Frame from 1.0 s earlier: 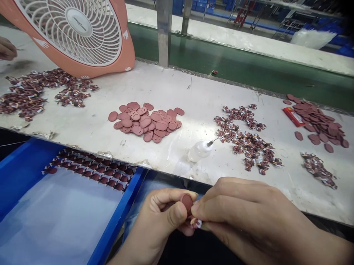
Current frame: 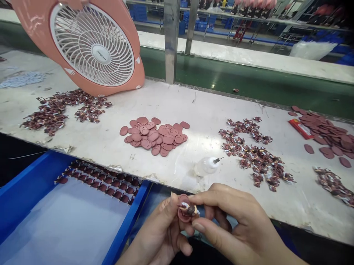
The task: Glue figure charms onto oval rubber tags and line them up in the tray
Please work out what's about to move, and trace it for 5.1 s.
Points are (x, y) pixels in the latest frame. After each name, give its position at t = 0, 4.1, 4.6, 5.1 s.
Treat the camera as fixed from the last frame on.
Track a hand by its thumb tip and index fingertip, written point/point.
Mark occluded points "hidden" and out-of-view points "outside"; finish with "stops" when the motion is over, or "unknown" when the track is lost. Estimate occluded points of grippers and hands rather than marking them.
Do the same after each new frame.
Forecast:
right hand: (197, 222)/(186, 206) (294, 91)/(300, 89) (310, 88)/(310, 89) (226, 89)/(220, 95)

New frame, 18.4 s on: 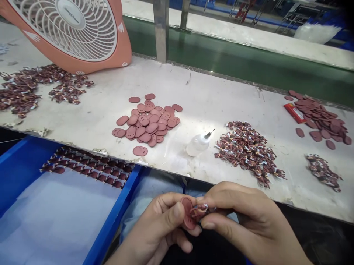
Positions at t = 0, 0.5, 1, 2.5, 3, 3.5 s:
maroon oval rubber tag: (188, 213) (186, 210) (186, 211) hidden hidden (166, 207)
small brown figure charm: (200, 211) (193, 210) (191, 212) hidden hidden (171, 210)
left hand: (185, 202)/(189, 225) (182, 198)/(194, 211) (183, 199)/(192, 216) unknown
right hand: (203, 219)/(197, 212) (196, 217)/(191, 217) (197, 218)/(195, 230) unknown

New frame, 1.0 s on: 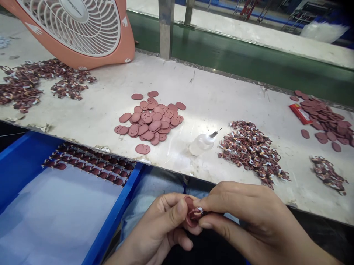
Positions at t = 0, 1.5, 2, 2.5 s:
maroon oval rubber tag: (190, 211) hidden hidden (170, 207)
small brown figure charm: (196, 213) hidden hidden (175, 210)

